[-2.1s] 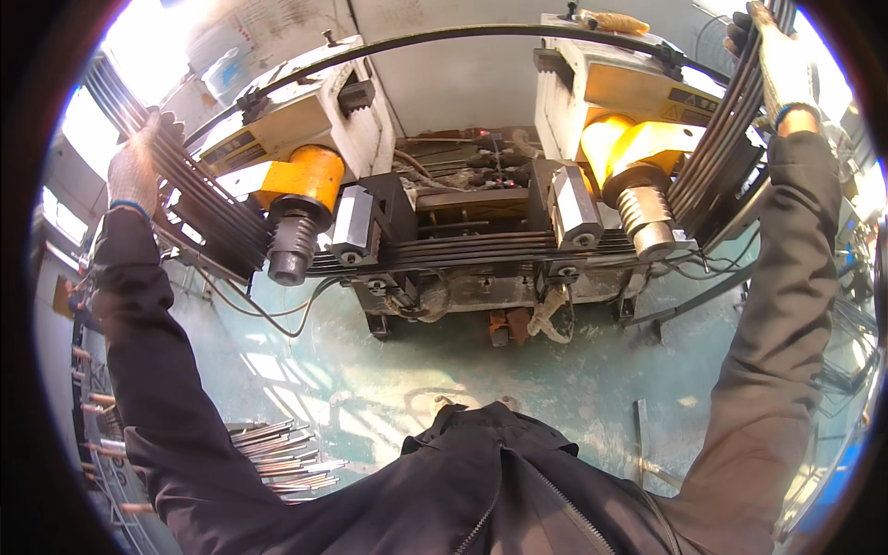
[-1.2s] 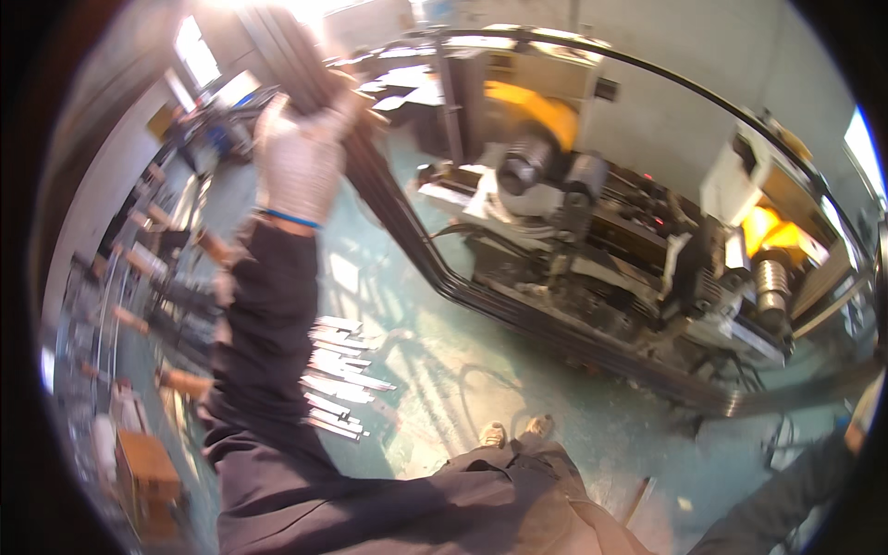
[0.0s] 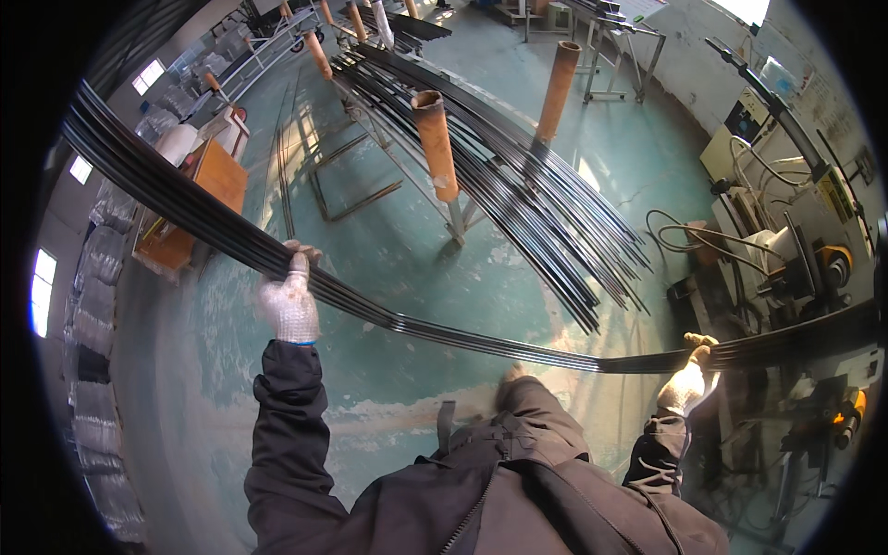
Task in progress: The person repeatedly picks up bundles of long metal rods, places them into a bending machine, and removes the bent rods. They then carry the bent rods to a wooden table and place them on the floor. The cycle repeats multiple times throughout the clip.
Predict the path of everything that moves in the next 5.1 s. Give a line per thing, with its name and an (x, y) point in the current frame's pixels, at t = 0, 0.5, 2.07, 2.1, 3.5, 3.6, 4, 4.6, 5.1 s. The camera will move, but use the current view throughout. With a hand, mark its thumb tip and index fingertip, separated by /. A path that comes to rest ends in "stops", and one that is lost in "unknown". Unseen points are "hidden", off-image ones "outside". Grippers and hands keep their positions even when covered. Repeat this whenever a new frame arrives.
bundle of U-shaped black metal rods: (493, 345) (428, 292) (436, 233) (437, 232) (409, 231) stops
single U-shaped black metal rod: hidden hidden hidden hidden (235, 135) (229, 126) (227, 133) (210, 143) (205, 153)
left hand: (300, 252)/(298, 246) (306, 168)/(305, 165) (383, 116)/(381, 119) (383, 116)/(381, 119) (212, 177)/(216, 179) (200, 166)/(203, 169) (159, 150)/(163, 152) (175, 187)/(175, 189) (182, 202)/(180, 209)
right hand: (707, 342)/(705, 337) (566, 271)/(565, 270) (506, 234)/(511, 248) (507, 232)/(511, 246) (312, 26)/(315, 35) (297, 27)/(304, 30) (295, 108)/(294, 112) (236, 95)/(240, 98) (208, 120)/(213, 121)

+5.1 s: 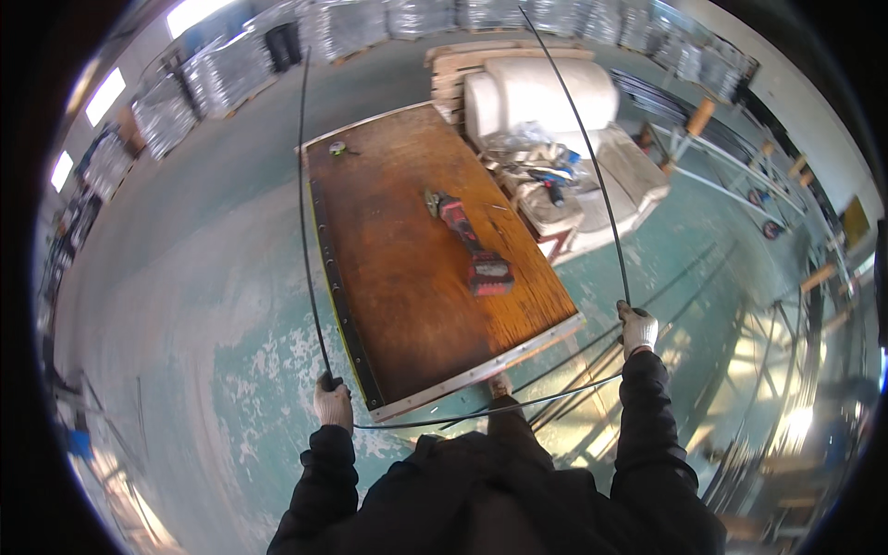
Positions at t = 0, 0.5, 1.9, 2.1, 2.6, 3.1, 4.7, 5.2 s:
single U-shaped black metal rod: (486, 412) (506, 346) (505, 361) (503, 360) (506, 361) (506, 362) (458, 387) (402, 388)
left hand: (340, 386)/(331, 373) (414, 382)/(406, 370) (441, 399)/(434, 390) (440, 395)/(435, 390) (441, 402)/(434, 393) (442, 401)/(434, 392) (424, 329)/(424, 323) (302, 381)/(312, 368)
right hand: (622, 303)/(622, 313) (577, 252)/(584, 261) (599, 298)/(598, 300) (602, 308)/(604, 307) (593, 274)/(596, 286) (602, 296)/(606, 291) (474, 267)/(463, 264) (424, 318)/(424, 333)

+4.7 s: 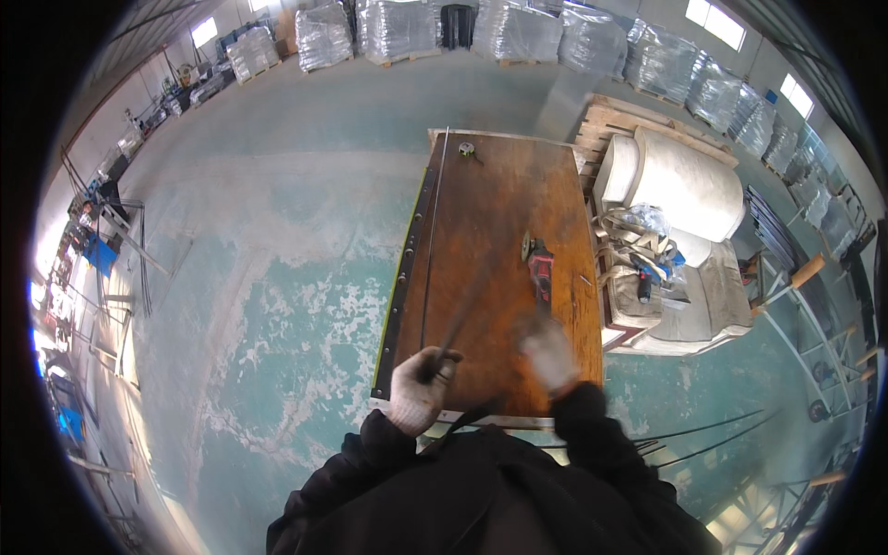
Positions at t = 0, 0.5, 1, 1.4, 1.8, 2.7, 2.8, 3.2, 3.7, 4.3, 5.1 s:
single U-shaped black metal rod: (451, 427) (406, 400) (467, 416) (517, 408) (528, 412) (516, 424) stops
left hand: (451, 364)/(455, 359) (319, 353)/(335, 346) (405, 411)/(401, 408) (436, 400)/(431, 396) (452, 411)/(448, 405) (441, 426)/(436, 408) (440, 425)/(436, 408) (442, 418)/(437, 410) (439, 423)/(438, 407) (442, 418)/(438, 411) (397, 373)/(393, 368)
right hand: (528, 332)/(520, 323) (464, 348)/(456, 360) (608, 365)/(608, 371) (640, 369)/(638, 378) (643, 372)/(643, 378) (631, 383)/(631, 387) (630, 381)/(632, 387) (634, 377)/(631, 390) (635, 376)/(634, 390) (640, 372)/(634, 389) (646, 382)/(639, 394)

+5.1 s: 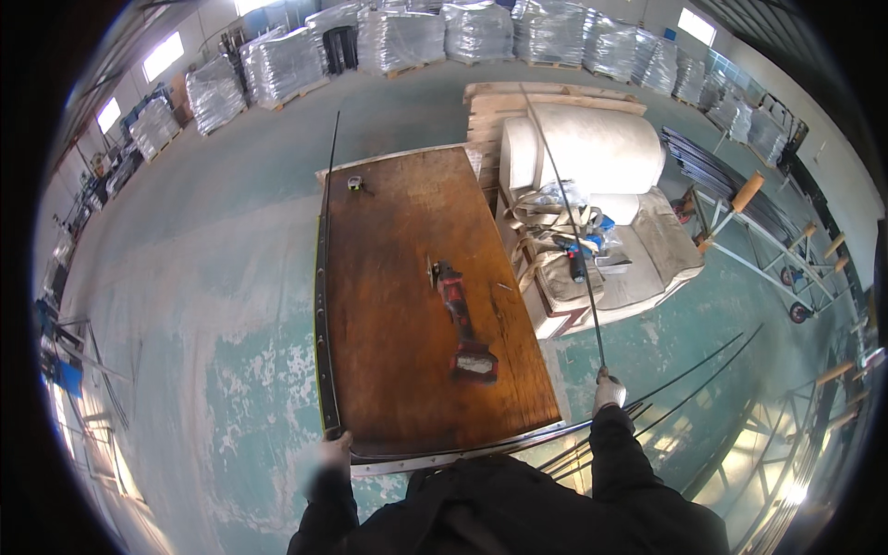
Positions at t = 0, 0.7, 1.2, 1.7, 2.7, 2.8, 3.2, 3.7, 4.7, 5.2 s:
single U-shaped black metal rod: (479, 445) (400, 472) (296, 548) outside hidden hidden hidden hidden hidden hidden
left hand: (349, 433)/(344, 429) (246, 443)/(251, 442) outside unknown
right hand: (603, 367)/(599, 379) (564, 357)/(556, 369) (361, 364)/(361, 368) (210, 491)/(217, 490) unknown

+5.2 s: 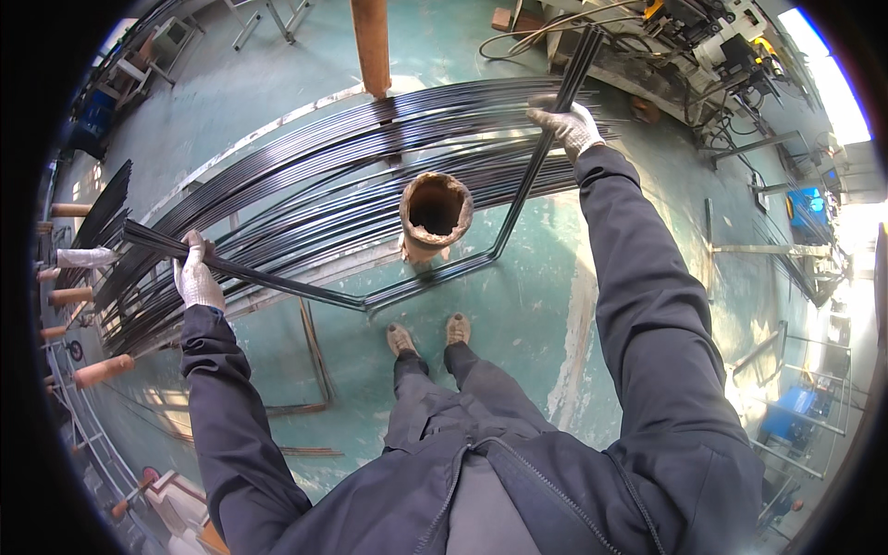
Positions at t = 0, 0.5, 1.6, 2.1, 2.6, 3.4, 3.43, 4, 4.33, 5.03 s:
bundle of U-shaped black metal rods: (431, 280) (443, 305) (509, 355) (502, 360) (503, 360) (518, 329) (513, 330) (480, 336) (470, 341) (491, 350)
left hand: (191, 234)/(194, 236) (215, 345)/(213, 336) (222, 385)/(206, 360) (189, 351)/(186, 324) (220, 352)/(209, 330) (190, 329)/(193, 305) (193, 328)/(196, 304) (256, 347)/(246, 316) (363, 359)/(351, 326) (207, 284)/(208, 266)
right hand: (531, 117)/(538, 100) (610, 235)/(605, 230) (653, 346)/(653, 333) (685, 346)/(689, 320) (652, 349)/(657, 320) (667, 329)/(661, 312) (665, 327)/(659, 311) (608, 341)/(613, 312) (517, 360)/(521, 329) (685, 285)/(676, 267)

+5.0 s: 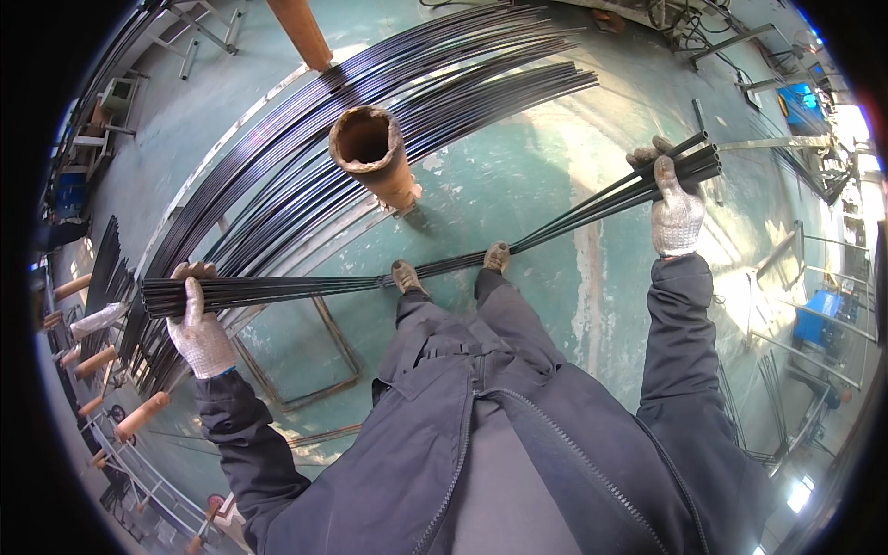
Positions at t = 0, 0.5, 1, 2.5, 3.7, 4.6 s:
bundle of U-shaped black metal rods: (450, 264) (467, 270) (463, 257) (462, 267) (438, 304) (416, 307)
left hand: (189, 282)/(187, 266) (170, 295)/(175, 275) (165, 284)/(170, 258) (209, 257)/(206, 241) (214, 307)/(209, 296) (222, 299)/(220, 293)
right hand: (665, 161)/(652, 146) (669, 179)/(665, 159) (657, 172)/(645, 150) (649, 140)/(646, 123) (619, 193)/(620, 176) (608, 188)/(606, 181)

